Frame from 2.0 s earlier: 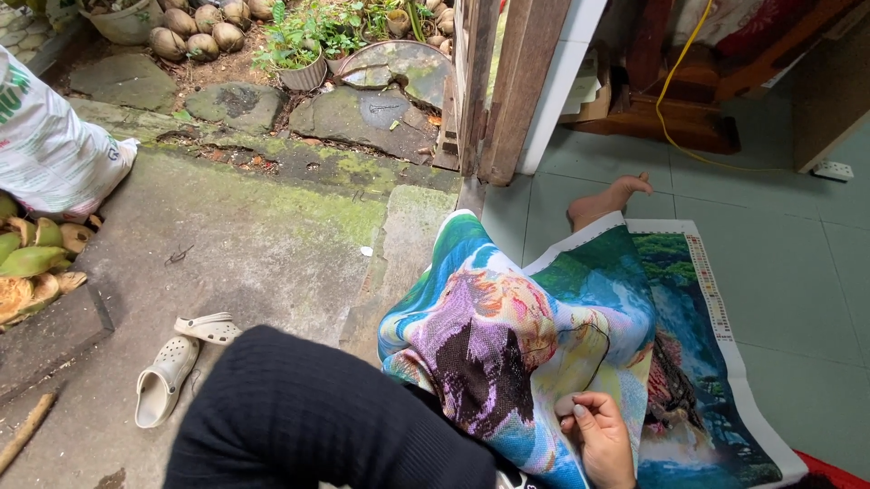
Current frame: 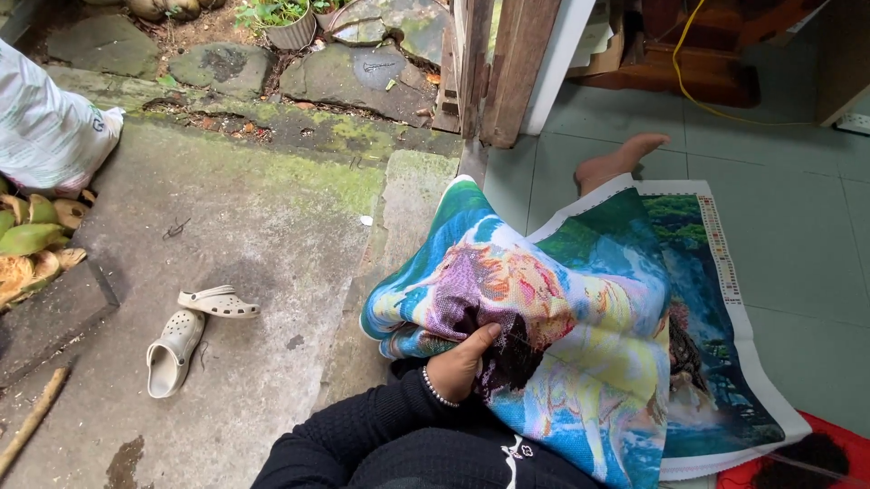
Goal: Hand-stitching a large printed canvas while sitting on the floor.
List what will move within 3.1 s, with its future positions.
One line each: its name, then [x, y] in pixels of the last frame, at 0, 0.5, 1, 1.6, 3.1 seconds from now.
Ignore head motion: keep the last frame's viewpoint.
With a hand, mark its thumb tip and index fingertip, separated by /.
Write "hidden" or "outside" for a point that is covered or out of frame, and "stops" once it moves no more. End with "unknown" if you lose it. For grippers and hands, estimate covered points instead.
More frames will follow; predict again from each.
needle with dark thread: hidden [596, 361] [516, 333] [515, 334] [509, 333]

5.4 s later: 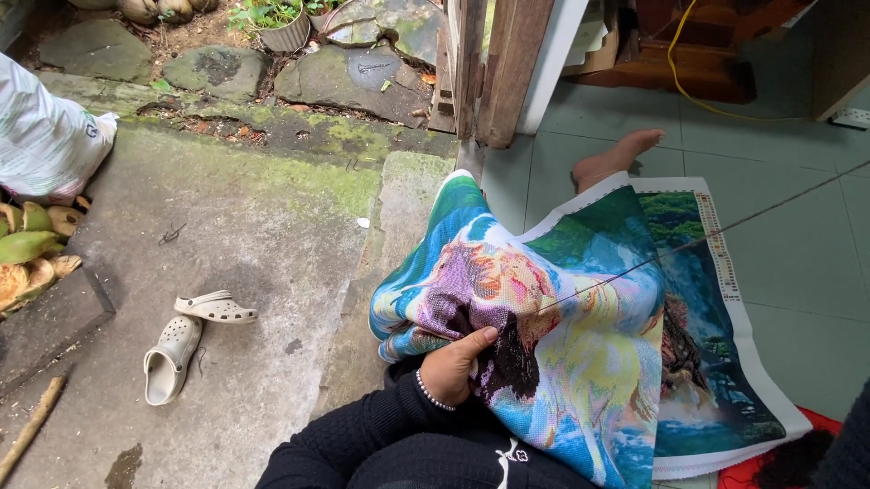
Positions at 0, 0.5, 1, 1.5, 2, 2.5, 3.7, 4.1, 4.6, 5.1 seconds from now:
needle with dark thread: hidden [636, 256] [508, 319] [505, 322] [505, 322] [503, 320] hidden hidden [503, 316] [503, 316]

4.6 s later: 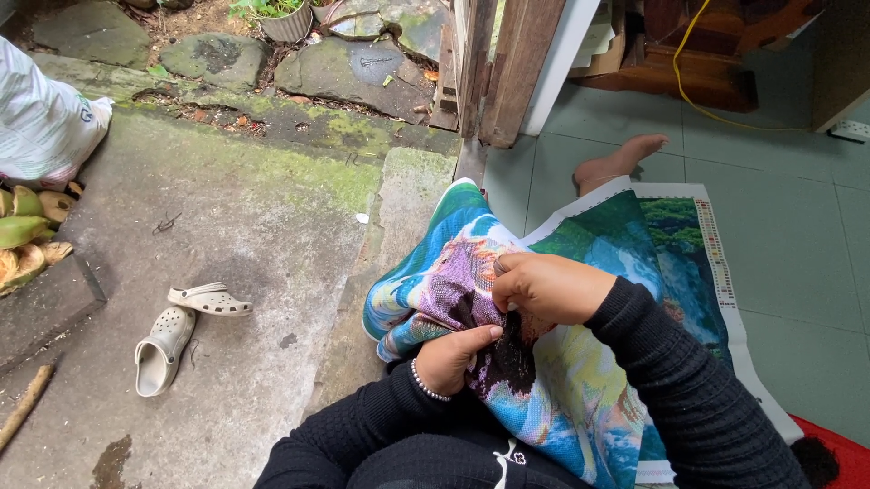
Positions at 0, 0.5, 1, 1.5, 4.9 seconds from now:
large printed cross-stitch canvas: [568, 337] [569, 333] [568, 334] [579, 307] [595, 314]
left hand: [501, 333]/[507, 316] [500, 333]/[505, 317] [501, 334]/[503, 314] [496, 333]/[498, 307] [606, 338]/[592, 314]
right hand: [506, 304]/[510, 309] [506, 305]/[508, 308] [505, 308]/[510, 309] [518, 317]/[495, 309] unknown

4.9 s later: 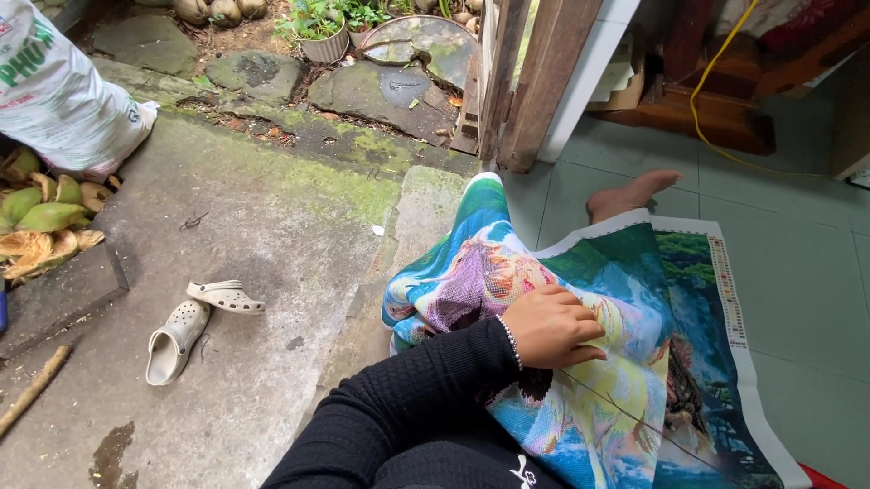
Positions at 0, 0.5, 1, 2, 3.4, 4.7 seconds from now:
large printed cross-stitch canvas: [598, 333] [588, 339] [595, 347] [595, 347] [587, 354] [596, 356]
needle with dark thread: hidden hidden hidden [620, 369] [617, 388] [510, 349]
left hand: [608, 355]/[595, 332] [598, 316]/[558, 329] [597, 317]/[546, 331] [538, 339]/[500, 352] [423, 436]/[437, 405] [481, 359]/[493, 357]

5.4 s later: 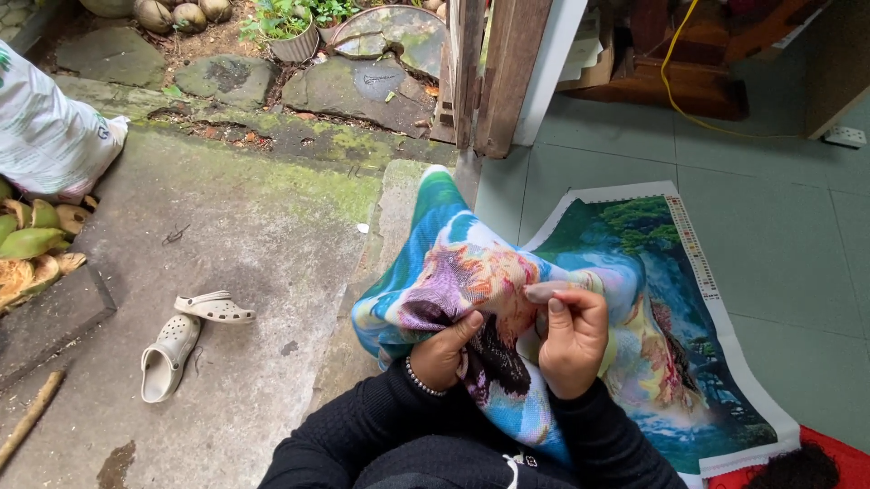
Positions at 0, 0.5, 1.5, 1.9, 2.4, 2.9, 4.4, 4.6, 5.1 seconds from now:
large printed cross-stitch canvas: [578, 319] [568, 298] [567, 320] stops
needle with dark thread: [546, 299] [526, 320] [501, 343] [502, 343] [501, 340] [506, 342] [501, 342] stops
left hand: [478, 317]/[493, 300] [493, 337]/[513, 326] [487, 343]/[502, 335] [488, 344]/[504, 341] [488, 343]/[502, 333] [488, 342]/[502, 330] [487, 343]/[503, 333] [485, 343]/[498, 325] [484, 342]/[499, 333]
right hand: [550, 301]/[556, 296] [535, 330]/[532, 319] [511, 359]/[505, 351] [515, 357]/[507, 348] [514, 354]/[506, 345] stops

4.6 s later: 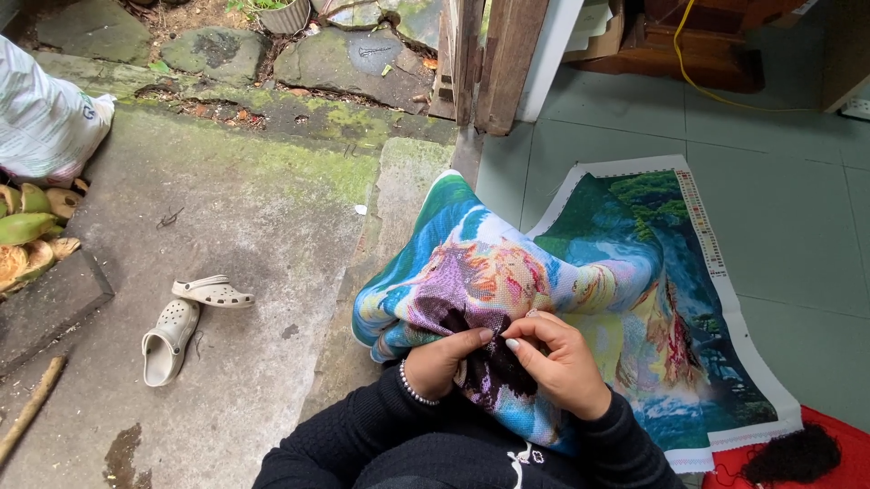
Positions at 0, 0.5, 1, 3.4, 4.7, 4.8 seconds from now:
needle with dark thread: [499, 336] [498, 336] [499, 336] [575, 342] [499, 332] [498, 330]
right hand: [513, 346]/[505, 340] [513, 344]/[504, 339] [508, 344]/[503, 338] [608, 359]/[607, 342] [511, 345]/[506, 335] [509, 345]/[505, 333]

